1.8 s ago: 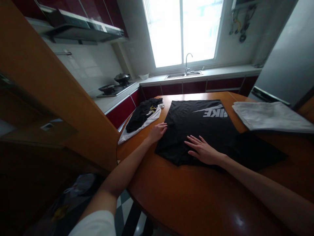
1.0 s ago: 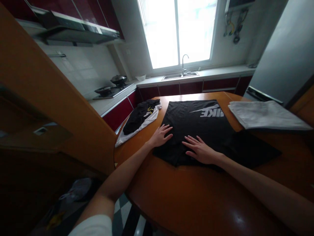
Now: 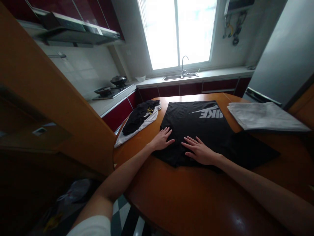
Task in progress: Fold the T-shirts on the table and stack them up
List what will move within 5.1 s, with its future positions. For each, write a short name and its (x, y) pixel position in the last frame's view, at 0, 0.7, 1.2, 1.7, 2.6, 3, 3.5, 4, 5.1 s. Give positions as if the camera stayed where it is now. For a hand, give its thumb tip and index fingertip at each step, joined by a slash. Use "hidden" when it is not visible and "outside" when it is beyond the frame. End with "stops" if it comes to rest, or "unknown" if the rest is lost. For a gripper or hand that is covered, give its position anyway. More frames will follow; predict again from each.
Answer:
black Nike T-shirt: (198, 134) (198, 134) (198, 134) (198, 134) (193, 132) (195, 131) (194, 131) stops
left hand: (175, 140)/(172, 130) (175, 139)/(173, 130) (173, 138)/(171, 129) (171, 132)/(171, 126) stops

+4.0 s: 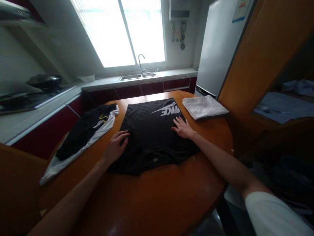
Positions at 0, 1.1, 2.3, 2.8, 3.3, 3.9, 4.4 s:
left hand: (128, 138)/(130, 135) (129, 140)/(132, 137) (128, 139)/(132, 136) (129, 140)/(132, 136) (132, 143)/(131, 135) (133, 142)/(133, 135) (135, 153)/(137, 148)
right hand: (172, 127)/(174, 120) (168, 130)/(173, 122) (167, 131)/(169, 123) (168, 130)/(170, 123) (171, 128)/(174, 121) (171, 126)/(174, 121) (174, 121)/(174, 120)

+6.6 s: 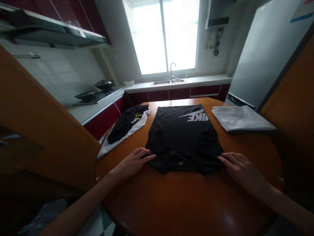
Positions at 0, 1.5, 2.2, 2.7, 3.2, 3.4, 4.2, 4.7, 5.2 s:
left hand: (141, 161)/(155, 156) (149, 140)/(148, 139) (152, 136)/(151, 134) (153, 134)/(152, 134) (154, 132)/(155, 129) (161, 139)/(163, 134) (161, 142)/(159, 135) (161, 142)/(159, 135) (162, 140)/(159, 133)
right hand: (230, 164)/(218, 159) (216, 131)/(214, 131) (209, 131)/(209, 131) (209, 128)/(210, 126) (210, 126)/(209, 125) (203, 130)/(202, 127) (202, 133)/(202, 130) (202, 134)/(204, 129) (201, 131)/(203, 126)

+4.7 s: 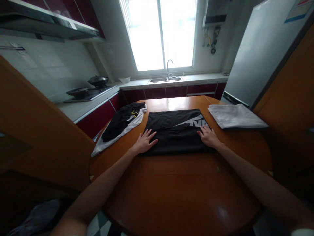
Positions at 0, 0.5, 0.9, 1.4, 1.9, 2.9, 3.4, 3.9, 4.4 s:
left hand: (158, 140)/(156, 133) (158, 138)/(156, 130) (164, 146)/(163, 135) (164, 145)/(163, 136) unknown
right hand: (198, 131)/(200, 127) (198, 129)/(199, 124) (189, 137)/(191, 130) (195, 133)/(198, 127) (196, 133)/(199, 128) (185, 140)/(181, 132) (183, 148)/(179, 138) (197, 130)/(197, 124) (196, 133)/(198, 128)

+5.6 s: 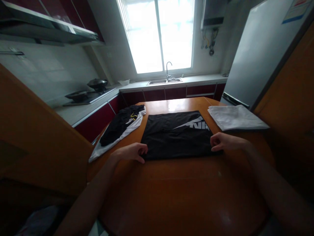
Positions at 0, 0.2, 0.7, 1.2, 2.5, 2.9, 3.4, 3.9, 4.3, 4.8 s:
black Nike T-shirt: (177, 135) (177, 135) (178, 135) (177, 135) (178, 146) stops
left hand: (145, 163)/(144, 155) (142, 164)/(143, 156) (141, 164)/(140, 158) (137, 161)/(141, 159) unknown
right hand: (211, 151)/(215, 149) (218, 157)/(215, 151) (221, 154)/(216, 150) (221, 154)/(216, 151) (235, 129)/(233, 128) (211, 126)/(212, 124) (203, 127)/(204, 125) (201, 127)/(202, 126) (191, 130)/(191, 123) (185, 135)/(186, 128)

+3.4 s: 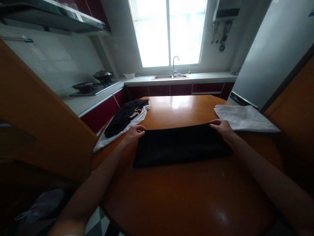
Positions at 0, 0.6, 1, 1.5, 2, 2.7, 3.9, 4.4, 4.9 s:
left hand: (146, 133)/(146, 131) (146, 133)/(148, 132) (163, 138)/(163, 130) (172, 144)/(170, 132) (173, 144)/(171, 134) (171, 142)/(167, 132) (176, 148)/(174, 136) unknown
right hand: (208, 125)/(209, 123) (206, 126)/(206, 124) (196, 128)/(196, 121) (189, 132)/(190, 125) (196, 130)/(200, 124) (198, 129)/(203, 123) (194, 130)/(196, 123) (196, 132)/(200, 125) (197, 132)/(200, 125)

